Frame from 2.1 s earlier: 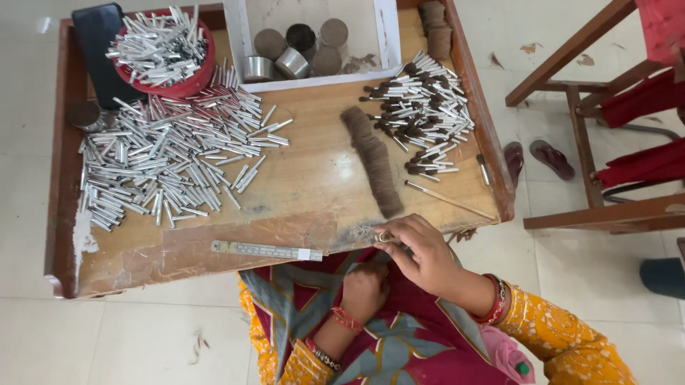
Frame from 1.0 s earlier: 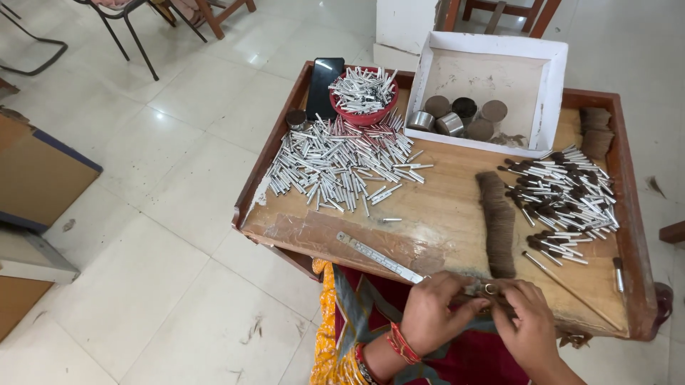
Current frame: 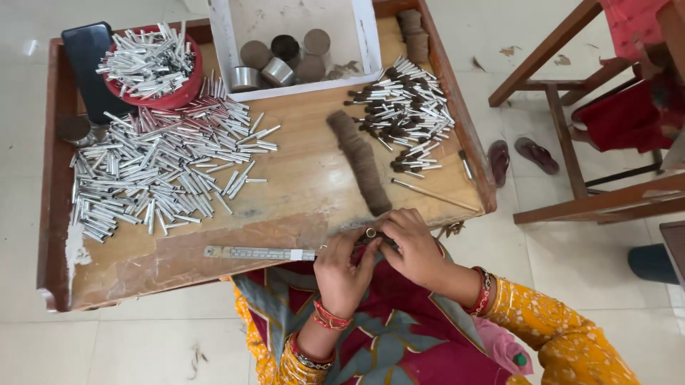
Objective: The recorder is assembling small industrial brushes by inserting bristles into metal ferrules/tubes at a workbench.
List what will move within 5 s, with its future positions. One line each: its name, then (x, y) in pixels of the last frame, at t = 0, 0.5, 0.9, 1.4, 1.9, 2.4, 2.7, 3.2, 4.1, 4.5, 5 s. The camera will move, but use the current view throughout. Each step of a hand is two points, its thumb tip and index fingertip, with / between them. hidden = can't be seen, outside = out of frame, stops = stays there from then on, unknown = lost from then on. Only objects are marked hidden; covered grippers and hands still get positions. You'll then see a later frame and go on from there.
silver metal ferrule: (256, 181) (256, 181) (256, 181) (256, 181) (256, 181) (256, 181) (256, 181) (256, 181) (375, 282) (377, 284) (370, 277)
tuft of brown bristles: hidden hidden hidden (379, 268) (383, 278) (388, 279) (385, 291) (384, 288) (380, 283) stops
left hand: (375, 240)/(364, 230) (364, 245)/(360, 230) (367, 244)/(361, 235) (370, 269)/(384, 271) (375, 279)/(381, 279) (376, 284)/(374, 282) (374, 290)/(376, 286) (320, 247)/(323, 244) (364, 274)/(362, 271) stops
right hand: (382, 245)/(375, 227) (372, 245)/(365, 225) (370, 238)/(368, 231) (393, 265)/(385, 258) (394, 274)/(385, 270) (389, 299)/(379, 265) (388, 294)/(378, 281) (392, 282)/(382, 275) (393, 283)/(388, 276) (392, 284)/(387, 275) (382, 280)/(377, 270)

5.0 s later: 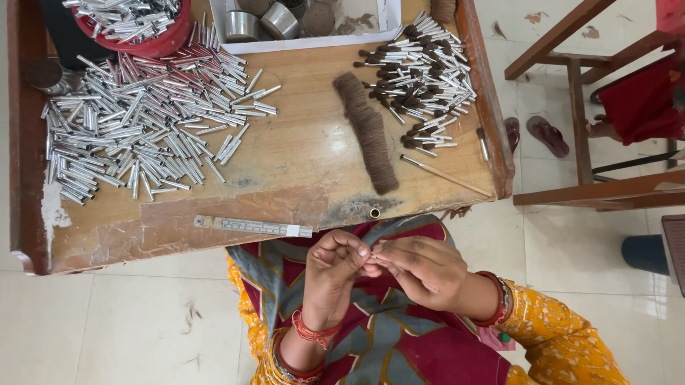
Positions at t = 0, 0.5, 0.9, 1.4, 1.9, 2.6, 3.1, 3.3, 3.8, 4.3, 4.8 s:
silver metal ferrule: (371, 255) (373, 255) (375, 256) (375, 256) (372, 254) (357, 239) (339, 223) (348, 227) (340, 220) (369, 240) (374, 244)
thin wooden-handled brush: (445, 176) (445, 176) (445, 176) (445, 176) (445, 176) (445, 176) (415, 248) (409, 246) (427, 231) (449, 184) (449, 184)
tuft of brown bristles: (384, 260) (383, 258) (390, 260) (387, 258) (382, 256) (358, 239) (341, 227) (335, 223) (334, 214) (373, 235) (377, 238)
left hand: (362, 248)/(361, 246) (362, 249)/(359, 247) (366, 255)/(360, 251) (368, 257)/(362, 250) (362, 254)/(360, 250) (359, 243)/(358, 233) (338, 227)/(336, 219) (346, 231)/(343, 224) (349, 233)/(343, 222) (372, 252)/(368, 240) (379, 256)/(375, 246)
right hand: (385, 258)/(382, 248) (392, 265)/(379, 249) (380, 273)/(378, 230) (388, 270)/(383, 247) (378, 283)/(383, 243) (402, 217)/(404, 196) (409, 247)/(391, 233) (405, 251)/(387, 236) (413, 228)/(400, 212) (382, 242)/(378, 231) (379, 238)/(383, 235)

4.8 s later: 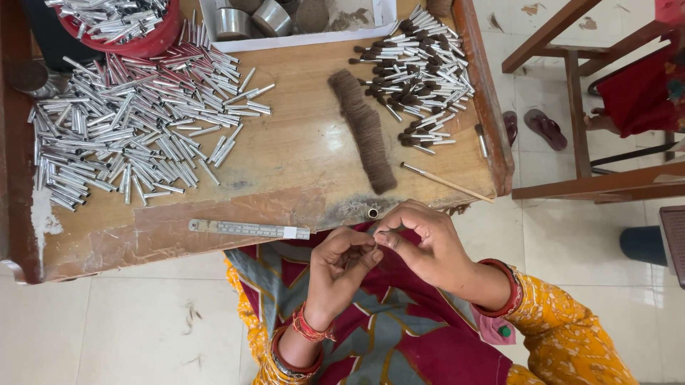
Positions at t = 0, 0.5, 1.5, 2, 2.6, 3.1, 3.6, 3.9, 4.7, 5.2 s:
silver metal ferrule: (375, 244) (366, 246) (317, 233) (316, 231) hidden hidden hidden hidden hidden hidden
tuft of brown bristles: (378, 237) (370, 237) (305, 233) (304, 232) hidden hidden hidden hidden hidden hidden
tuft of brown bristles: hidden hidden hidden hidden hidden (392, 193) (395, 196) (393, 197) (389, 209) (388, 242)
left hand: (380, 255)/(375, 246) (374, 257)/(364, 242) (280, 242)/(272, 226) (280, 242)/(271, 227) (376, 185)/(377, 175) (383, 183)/(389, 176) (387, 192)/(386, 180) (387, 192)/(385, 181) (353, 213)/(340, 206) (387, 249)/(382, 231)
right hand: (380, 237)/(384, 234) (376, 249)/(382, 235) (334, 244)/(317, 231) (330, 245)/(315, 234) (442, 166)/(433, 149) (420, 204)/(400, 191) (404, 210)/(402, 201) (404, 211)/(400, 203) (410, 222)/(398, 205) (407, 250)/(402, 232)

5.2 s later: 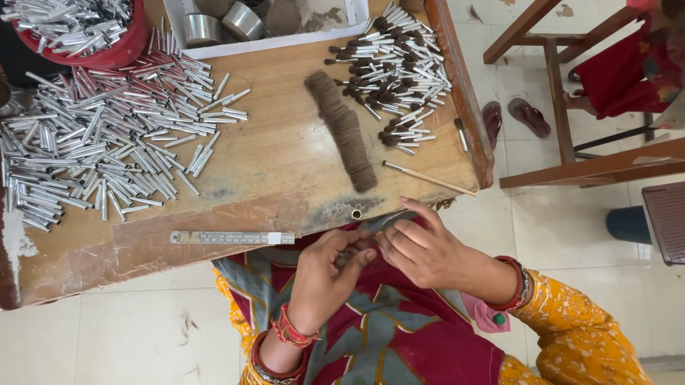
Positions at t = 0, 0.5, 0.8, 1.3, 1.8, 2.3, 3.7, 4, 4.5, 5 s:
small brass bristle cup: (356, 214) (356, 214) (356, 214) (365, 220) (366, 222) (361, 228) (362, 218) (363, 215) (364, 216) (363, 224)
silver metal ferrule: hidden hidden hidden hidden hidden hidden (226, 154) (233, 161) (230, 177) (213, 158)
tuft of brown bristles: (369, 245) (389, 258) (384, 262) (368, 218) hidden hidden hidden hidden hidden hidden
left hand: (368, 252)/(364, 234) (372, 257)/(373, 257) (373, 258)/(376, 259) (358, 226)/(356, 211) (358, 229)/(358, 217) (357, 239)/(341, 203) (213, 171)/(209, 157) (238, 171)/(220, 163) (226, 188)/(221, 164) (363, 238)/(345, 222)
right hand: (389, 252)/(383, 234) (383, 272)/(379, 244) (388, 262)/(380, 253) (382, 218)/(375, 212) (376, 232)/(367, 217) (374, 245)/(365, 217) (366, 228)/(360, 212) (366, 227)/(358, 212) (364, 223)/(357, 206) (373, 229)/(359, 212)

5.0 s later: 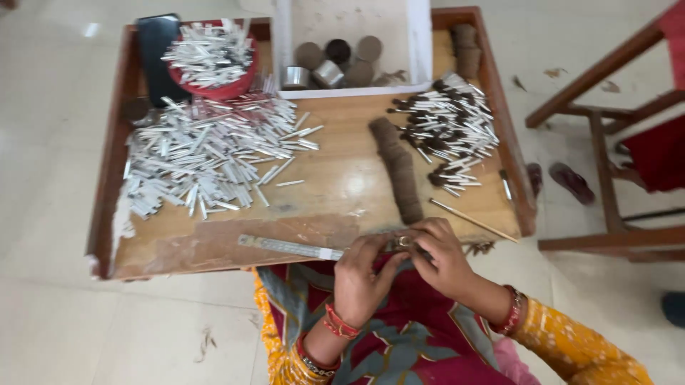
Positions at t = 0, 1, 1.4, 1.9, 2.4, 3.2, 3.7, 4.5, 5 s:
tuft of brown bristles: hidden hidden hidden (398, 253) (403, 273) (409, 276) (408, 287) hidden hidden
left hand: (403, 254)/(388, 238) (392, 245)/(389, 234) (393, 247)/(390, 237) (395, 258)/(401, 256) (394, 274)/(403, 275) (395, 278)/(394, 276) (397, 284)/(400, 285) (244, 167)/(251, 164) (266, 161)/(261, 158)
right hand: (411, 251)/(400, 232) (407, 246)/(400, 227) (405, 237)/(397, 225) (420, 247)/(412, 239) (417, 271)/(408, 265) (407, 289)/(400, 263) (414, 287)/(405, 276) (429, 277)/(421, 264) (428, 276)/(420, 265)

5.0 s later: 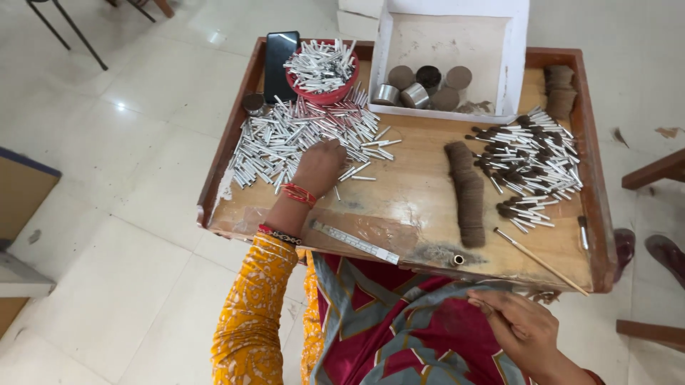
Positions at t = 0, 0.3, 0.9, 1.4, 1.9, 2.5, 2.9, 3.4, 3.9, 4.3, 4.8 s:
silver metal ferrule: hidden hidden (450, 299) (451, 305) (449, 293) (449, 298) (441, 291) (449, 297) (440, 288) (445, 293) (452, 294)
left hand: (342, 165)/(339, 161) (390, 205)/(388, 196) (440, 290)/(439, 287) (442, 294)/(440, 293) (438, 290)/(435, 287) (439, 295)/(436, 290) (438, 296)/(433, 283) (437, 295)/(434, 291) (428, 287)/(421, 282) (435, 290)/(431, 285) (459, 300)/(457, 289)
right hand: (482, 303)/(476, 290) (477, 292)/(471, 280) (472, 305)/(467, 292) (468, 308)/(467, 296) (465, 304)/(459, 287) (455, 314)/(456, 281) (461, 312)/(458, 289) (461, 310)/(458, 289) (447, 319)/(457, 282) (448, 305)/(449, 283) (470, 311)/(475, 297)

